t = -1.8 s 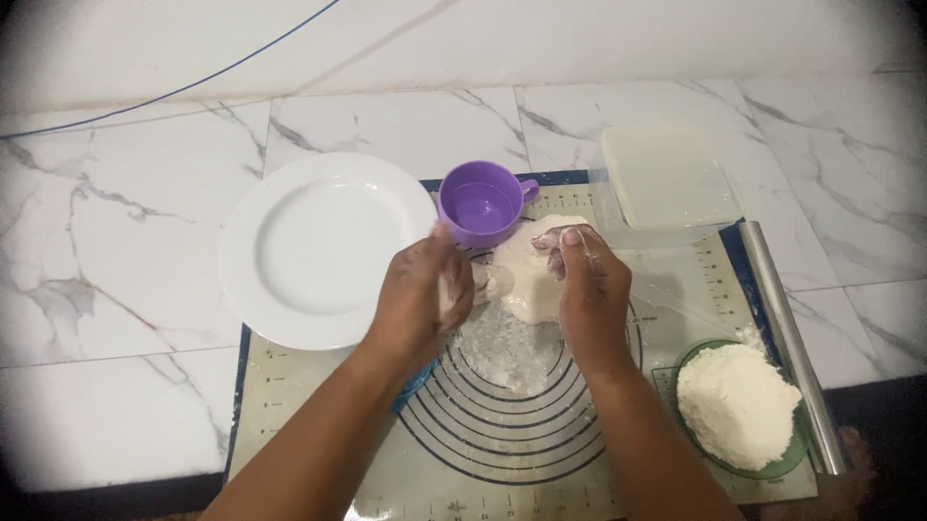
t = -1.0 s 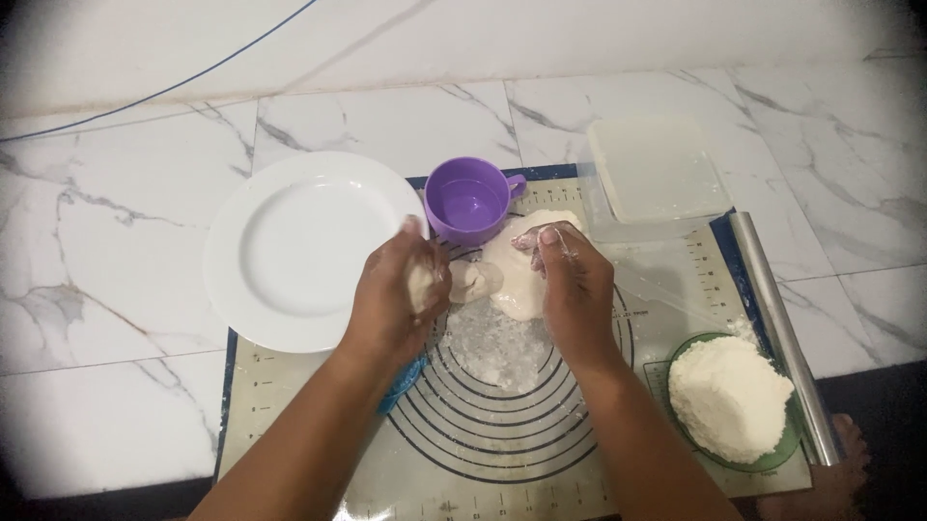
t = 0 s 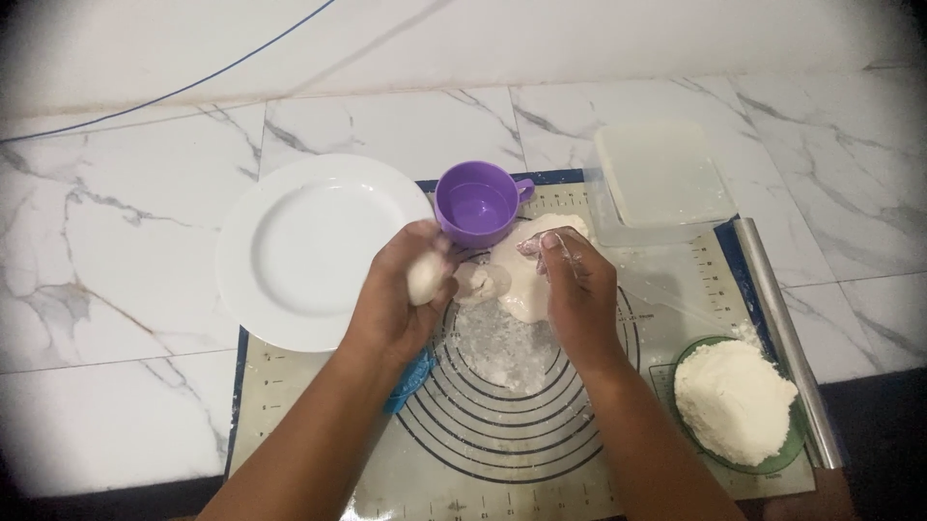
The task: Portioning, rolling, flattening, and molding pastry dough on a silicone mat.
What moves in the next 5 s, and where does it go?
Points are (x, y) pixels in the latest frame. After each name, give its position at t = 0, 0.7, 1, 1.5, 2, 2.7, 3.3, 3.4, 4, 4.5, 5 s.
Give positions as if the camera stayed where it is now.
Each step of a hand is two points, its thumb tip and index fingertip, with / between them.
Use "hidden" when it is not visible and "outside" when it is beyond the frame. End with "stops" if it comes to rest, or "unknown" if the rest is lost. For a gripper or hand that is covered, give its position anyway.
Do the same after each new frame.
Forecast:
small smooth dough piece: (426, 276) (446, 265) (501, 307) (563, 300) (562, 270) (538, 266) (561, 298) (560, 300) (561, 287) (557, 265) (566, 298)
left hand: (426, 226)/(439, 233) (403, 220)/(465, 242) (523, 344)/(523, 230) (444, 265)/(458, 213) (438, 256)/(452, 221) (441, 253)/(458, 235) (449, 251)/(460, 241) (449, 252)/(460, 241) (448, 250)/(460, 241) (445, 249)/(456, 239) (470, 278)/(475, 254)
right hand: (548, 228)/(540, 272) (527, 239)/(507, 279) (474, 265)/(470, 265) (560, 229)/(563, 278) (579, 220)/(560, 223) (553, 235)/(538, 226) (567, 228)/(564, 273) (564, 231)/(565, 277) (581, 223)/(554, 261) (577, 230)/(559, 224) (580, 227)/(564, 280)

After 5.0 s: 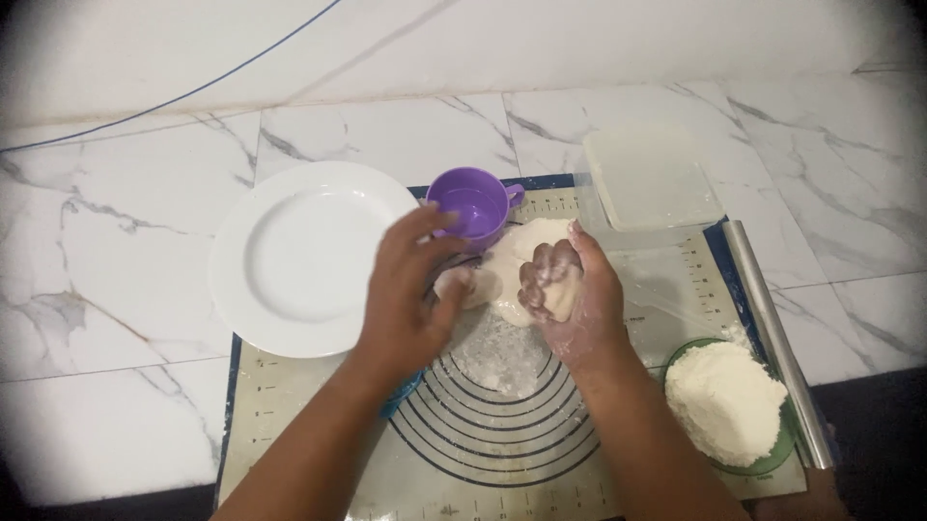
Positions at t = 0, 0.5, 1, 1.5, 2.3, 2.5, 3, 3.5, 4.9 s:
small smooth dough piece: (559, 294) (443, 268) (427, 254) (427, 251) (434, 255) (439, 257) (443, 261) (441, 259) (560, 376)
green bowl of flour: (727, 405) (727, 405) (727, 405) (727, 405) (727, 405) (727, 405) (749, 401) (727, 279) (664, 168)
left hand: (463, 273)/(468, 250) (478, 263)/(467, 232) (453, 235)/(450, 225) (452, 234)/(451, 224) (459, 241)/(457, 230) (466, 244)/(462, 232) (471, 247)/(469, 236) (466, 250)/(464, 237) (579, 402)/(581, 356)
right hand: (572, 224)/(557, 275) (585, 232)/(540, 204) (678, 234)/(670, 211) (667, 227)/(660, 214) (730, 297)/(708, 285) (731, 321)/(711, 316) (709, 322)/(698, 323) (737, 211)/(722, 217) (735, 336)/(743, 290)

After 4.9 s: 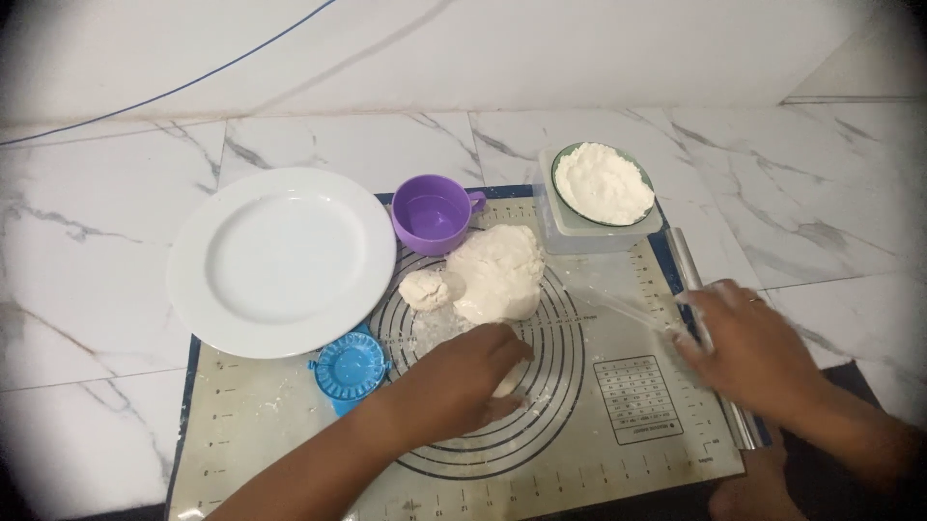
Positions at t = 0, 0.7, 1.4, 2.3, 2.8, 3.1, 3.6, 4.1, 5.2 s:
steel rolling pin: (713, 336) (713, 336) (713, 336) (713, 336) (713, 336) (713, 336) (716, 337) (595, 352) (541, 350)
left hand: (526, 403)/(528, 359) (425, 266)/(435, 251) (434, 272)/(439, 263) (439, 276)/(443, 263) (436, 272)/(440, 262) (433, 271)/(440, 265) (424, 264)/(426, 254) (412, 262)/(417, 244) (510, 421)/(503, 309)
right hand: (668, 338)/(675, 297) (509, 449)/(493, 367) (496, 461)/(486, 369) (494, 465)/(481, 369) (537, 381)/(520, 331) (604, 322)/(617, 299) (689, 331)/(719, 314) (620, 379)/(598, 352) (549, 374)/(520, 345)

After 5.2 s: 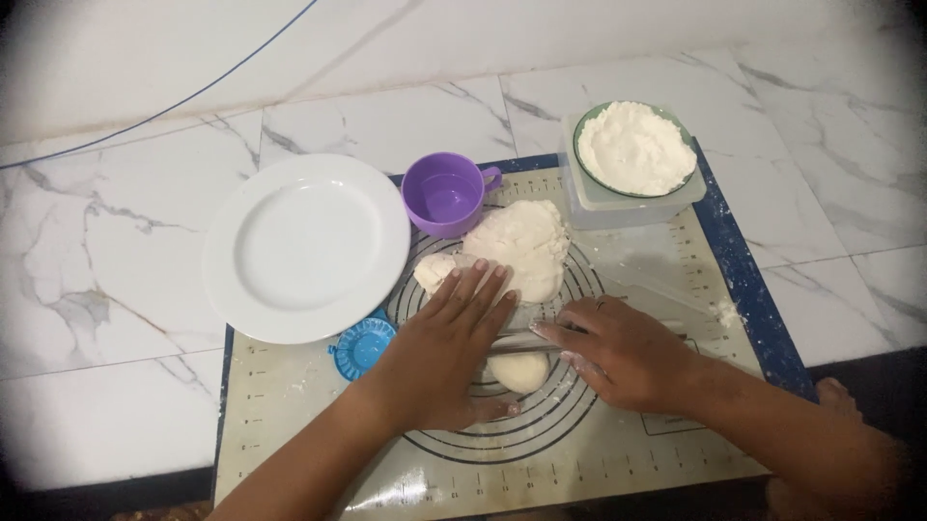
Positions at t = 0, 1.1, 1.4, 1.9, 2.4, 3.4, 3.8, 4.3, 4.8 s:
small smooth dough piece: (519, 366) (519, 366) (519, 366) (523, 369) (528, 398) (502, 375) stops
steel rolling pin: (558, 337) (560, 369) (561, 383) (582, 428) (587, 423) (584, 387) (531, 341) (531, 345) (525, 357)
left hand: (522, 411)/(515, 295) (525, 437)/(520, 345) (528, 455)/(523, 358) (511, 359)/(516, 335) (526, 395)/(525, 366) (449, 350)/(448, 329) (495, 357)/(488, 303) (488, 374)/(491, 314) (476, 398)/(490, 327)
right hand: (572, 360)/(539, 330) (575, 372)/(557, 351) (571, 377)/(562, 364) (600, 433)/(594, 434) (601, 432)/(594, 433) (575, 380)/(566, 389) (554, 341)/(525, 322) (556, 365)/(531, 330) (548, 398)/(528, 331)

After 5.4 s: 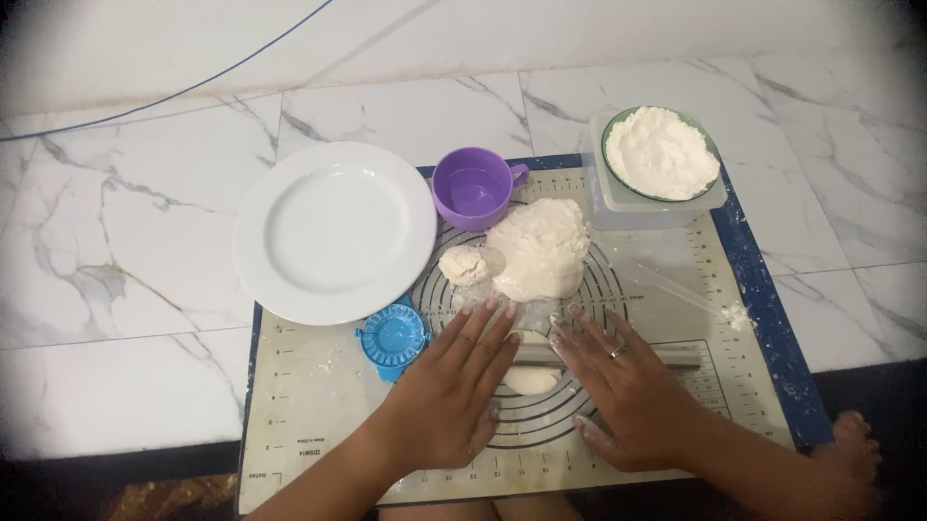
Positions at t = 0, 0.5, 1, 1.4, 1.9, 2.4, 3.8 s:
small smooth dough piece: (530, 365) (530, 365) (530, 365) (531, 366) (551, 352) (540, 366) (540, 366)
steel rolling pin: (568, 355) (567, 364) (567, 377) (579, 409) (590, 428) (575, 334) (571, 335)
left hand: (499, 409)/(519, 339) (499, 439)/(520, 361) (512, 430)/(523, 382) (507, 349)/(501, 352) (535, 362)/(536, 342) (509, 341)/(513, 315) (514, 362)/(530, 301)
right hand: (574, 423)/(551, 342) (577, 449)/(555, 362) (595, 422)/(562, 383) (595, 418)/(576, 418) (605, 450)/(579, 430) (602, 348)/(570, 328) (571, 328)/(557, 291)

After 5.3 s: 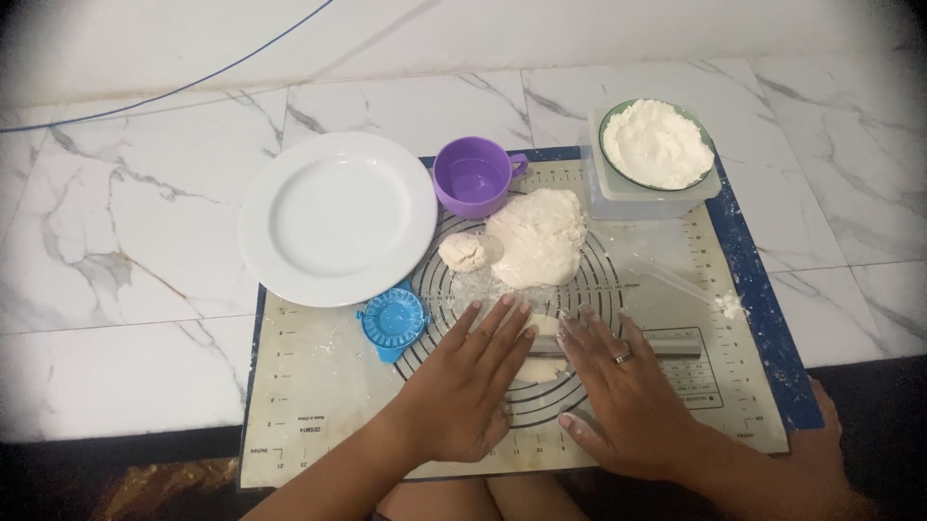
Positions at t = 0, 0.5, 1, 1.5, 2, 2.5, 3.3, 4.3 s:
small smooth dough piece: (539, 352) (539, 352) (541, 341) (535, 352) (542, 346) (545, 333) stops
steel rolling pin: (571, 346) (571, 362) (581, 373) (573, 408) (571, 410) (585, 360) (568, 309) (574, 337)
left hand: (512, 409)/(534, 331) (515, 449)/(535, 370) (522, 337)/(519, 318) (525, 338)/(519, 328) (529, 346)/(534, 336) (520, 340)/(517, 305) (528, 311)/(547, 263) (521, 367)/(539, 301)
right hand: (560, 417)/(560, 337) (563, 459)/(562, 369) (592, 389)/(585, 358) (605, 400)/(589, 396) (602, 407)/(586, 399) (603, 375)/(573, 352) (586, 292)/(574, 270) (579, 338)/(581, 286)

